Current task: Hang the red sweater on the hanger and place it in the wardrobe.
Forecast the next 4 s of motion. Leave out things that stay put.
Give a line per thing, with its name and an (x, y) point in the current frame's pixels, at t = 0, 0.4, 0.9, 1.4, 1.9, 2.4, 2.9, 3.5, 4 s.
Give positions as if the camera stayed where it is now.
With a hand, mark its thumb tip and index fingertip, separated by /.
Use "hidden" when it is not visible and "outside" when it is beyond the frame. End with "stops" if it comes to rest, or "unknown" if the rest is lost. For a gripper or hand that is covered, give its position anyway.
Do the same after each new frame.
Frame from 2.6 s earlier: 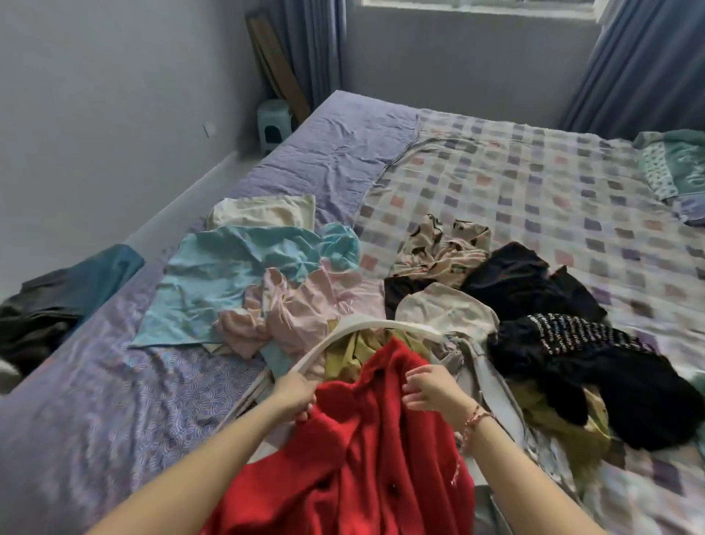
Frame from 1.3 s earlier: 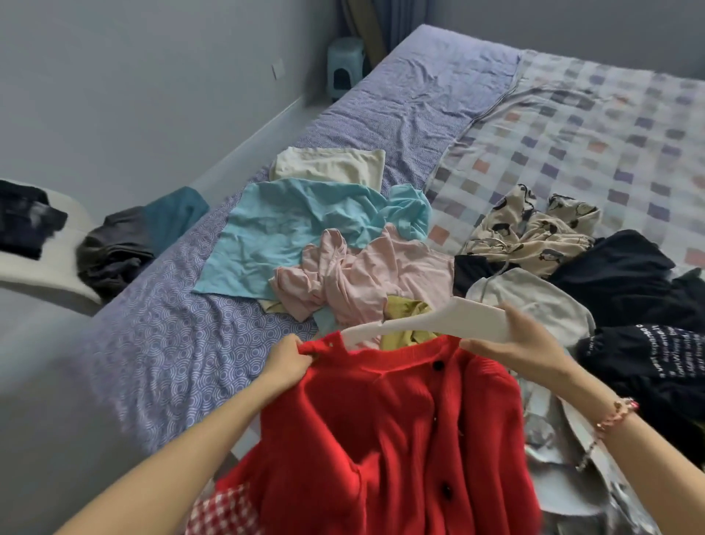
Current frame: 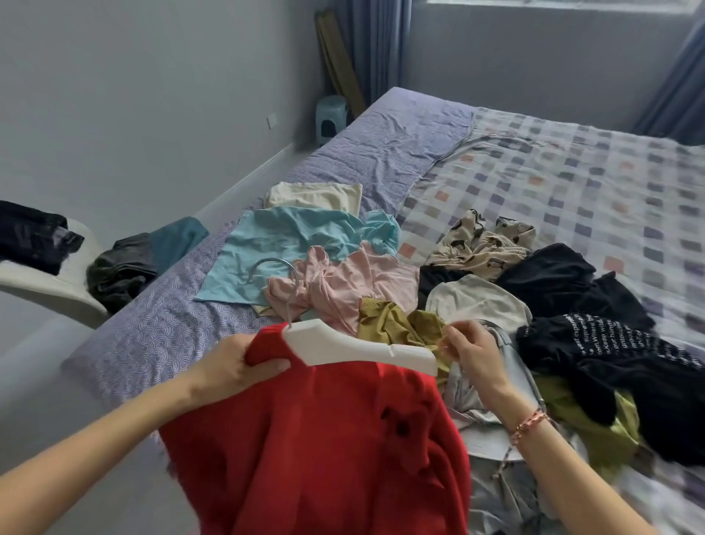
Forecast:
red knit cardigan: (325, 452) (279, 454) (263, 485) (304, 467) (355, 467) (373, 469) (357, 475) (402, 435) (411, 416)
white clothes hanger: (314, 342) (239, 320) (288, 334) (300, 353) (357, 342) (385, 341) (382, 306) (410, 264) (427, 237)
left hand: (297, 378)/(296, 365) (216, 337)/(179, 371) (253, 362)/(231, 378) (272, 375)/(253, 377) (326, 370)/(317, 366) (357, 376)/(340, 360) (372, 350)/(330, 360) (361, 324)/(353, 290) (325, 298)/(311, 294)
right hand: (440, 332)/(441, 330) (376, 377)/(381, 381) (285, 394)/(305, 376) (447, 371)/(439, 367) (479, 363)/(481, 350) (523, 367)/(531, 378) (405, 485)/(399, 461) (472, 324)/(462, 286) (520, 347)/(508, 321)

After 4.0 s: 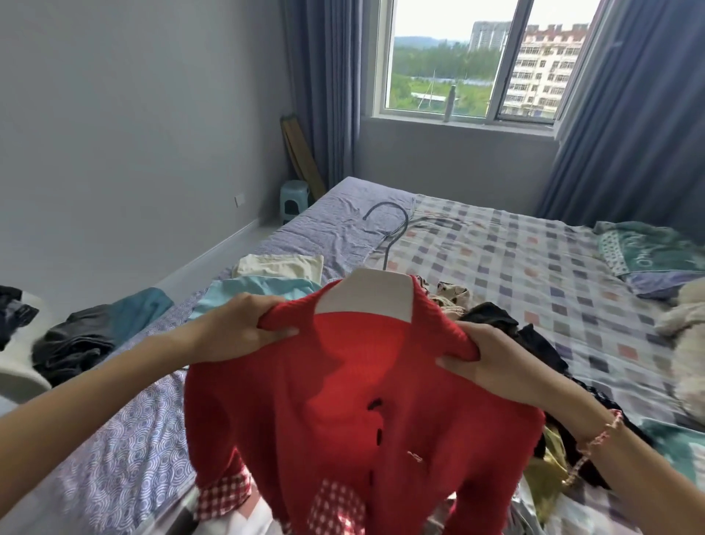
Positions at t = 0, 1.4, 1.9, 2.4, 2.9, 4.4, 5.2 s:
red knit cardigan: (363, 414) (366, 422) (374, 432) (370, 435) (369, 438) (367, 434) (371, 452)
white clothes hanger: (372, 293) (381, 355) stops
left hand: (304, 329)/(291, 332) (352, 423)/(351, 400) (362, 437)/(367, 425) (366, 397)/(361, 387) (360, 383)/(362, 385) (368, 382)/(369, 384) (359, 432)/(352, 423)
right hand: (433, 362)/(426, 346) (379, 412)/(384, 403) (388, 400)/(387, 404) (380, 398)/(378, 388) (369, 392)/(374, 398) (370, 376)/(372, 381) (375, 433)/(368, 428)

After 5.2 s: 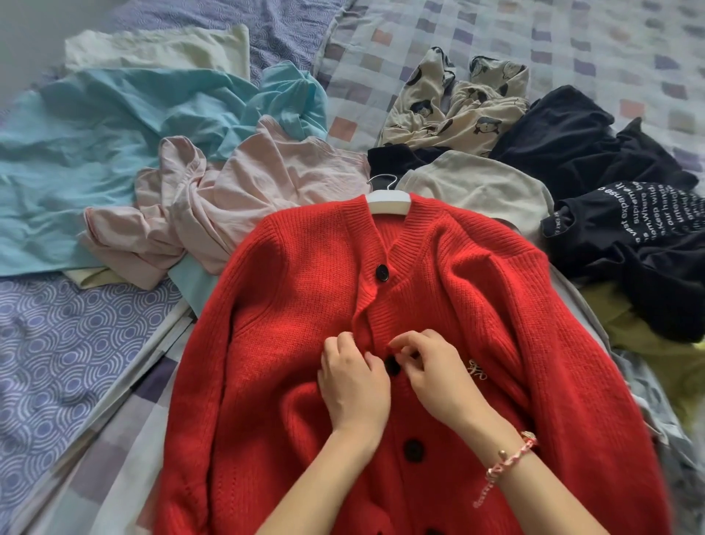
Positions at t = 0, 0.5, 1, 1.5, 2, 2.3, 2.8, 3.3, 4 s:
red knit cardigan: (397, 386) (392, 402) (399, 410) (396, 409) (391, 413) (384, 407) (386, 405) (392, 393) (391, 406)
left hand: (368, 352)/(351, 335) (367, 370)/(375, 363) (368, 357)/(387, 367) (383, 364)/(384, 368) (383, 357)/(386, 364) (377, 350)/(380, 360) (374, 347)/(380, 357) (380, 459)/(355, 439) (388, 518)/(395, 515)
right hand: (400, 351)/(385, 343) (384, 364)/(394, 366) (393, 360)/(386, 355) (389, 354)/(386, 359) (390, 344)/(394, 357) (401, 355)/(404, 360) (395, 369)/(397, 376) (395, 458)/(404, 439) (416, 472)/(412, 470)

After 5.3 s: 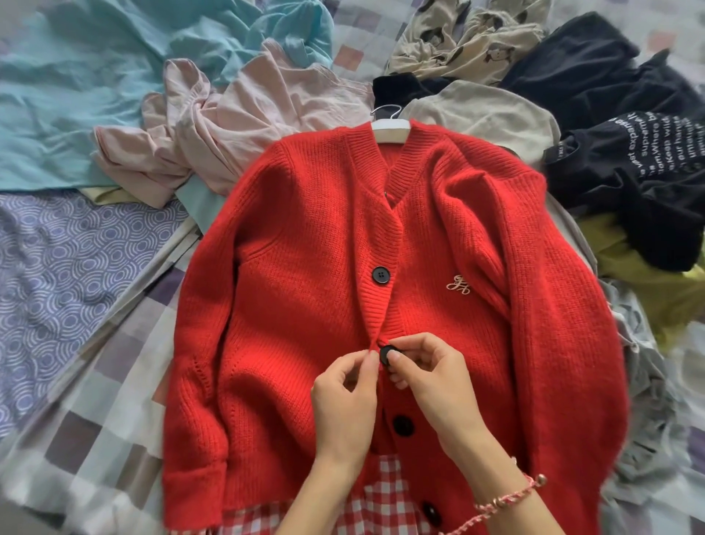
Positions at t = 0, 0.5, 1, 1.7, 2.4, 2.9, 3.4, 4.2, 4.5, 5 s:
left hand: (370, 351)/(389, 352) (377, 350)/(391, 351) (386, 346)/(382, 354) (373, 333)/(377, 341) (381, 433)/(368, 394) (391, 424)/(399, 426) (385, 421)/(399, 428) (390, 427)/(397, 428) (394, 419)/(394, 429) (371, 397)/(377, 418)
right hand: (386, 352)/(386, 349) (384, 346)/(382, 340) (386, 334)/(380, 342) (390, 330)/(397, 343) (395, 433)/(391, 416) (400, 424)/(394, 421) (393, 418)/(391, 418) (392, 398)/(393, 408) (397, 402)/(400, 412) (402, 409)/(405, 418)

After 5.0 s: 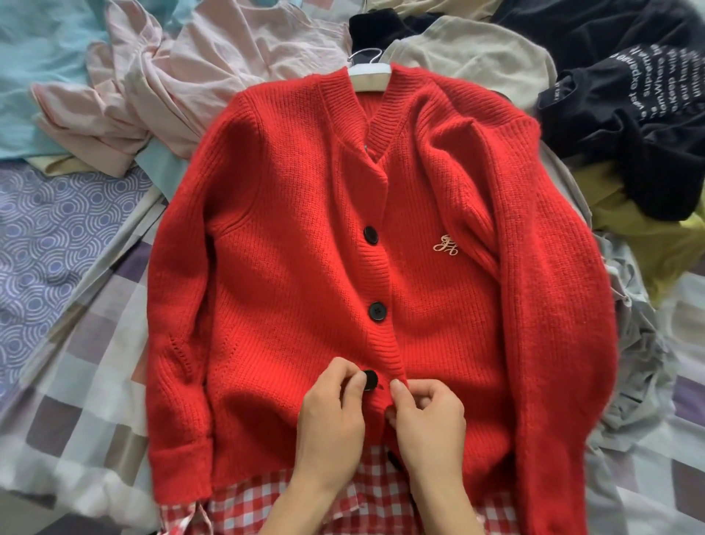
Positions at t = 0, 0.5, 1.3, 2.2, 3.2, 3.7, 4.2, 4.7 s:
red knit cardigan: (374, 274) (374, 267) (374, 292) (376, 298) (374, 288) stops
left hand: (357, 364)/(364, 386) (381, 454)/(349, 427) (388, 497)/(383, 441) (385, 477)/(398, 479) (385, 465)/(396, 474) (381, 465)/(395, 477) (376, 447)/(386, 456) (386, 529)/(366, 476)
right hand: (390, 374)/(393, 384) (389, 491)/(393, 445) (414, 469)/(408, 471) (399, 461)/(394, 467) (391, 447)/(389, 461) (404, 452)/(406, 469) (409, 453)/(406, 470) (403, 492)/(406, 476)

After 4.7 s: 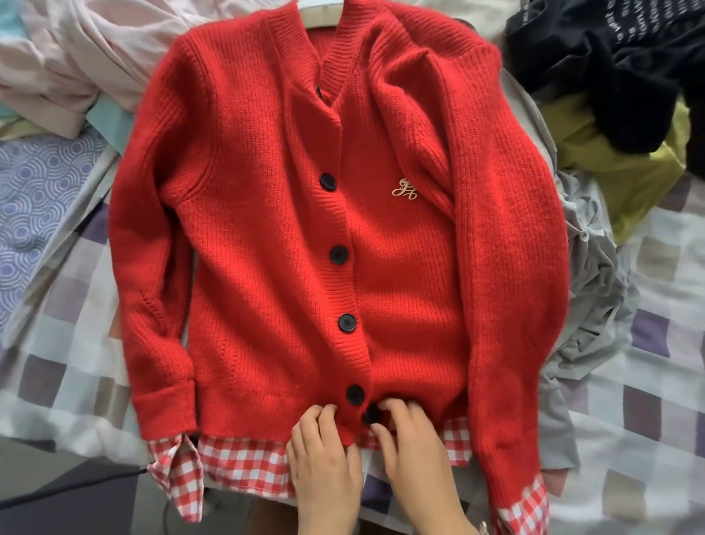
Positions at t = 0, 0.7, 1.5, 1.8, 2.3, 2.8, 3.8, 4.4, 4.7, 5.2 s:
red knit cardigan: (339, 238) (339, 240) (339, 239) (340, 238) (341, 238) (342, 240) (341, 238) (333, 238) (333, 238) (330, 170)
left hand: (358, 457)/(337, 413) (351, 431)/(359, 435) (344, 428)/(360, 432) (366, 426)/(370, 435) (357, 425)/(358, 430) (299, 474)/(328, 447) (339, 410)/(342, 415) (326, 277)/(319, 305) (270, 50)/(265, 79) (294, 12)/(273, 29)
right hand: (369, 424)/(372, 410) (363, 437)/(367, 437) (364, 426)/(361, 426) (361, 422)/(357, 424) (354, 413)/(362, 419) (394, 364)/(421, 402) (360, 415)/(345, 428) (371, 319)/(366, 336) (349, 77)/(341, 77) outside/(333, 14)

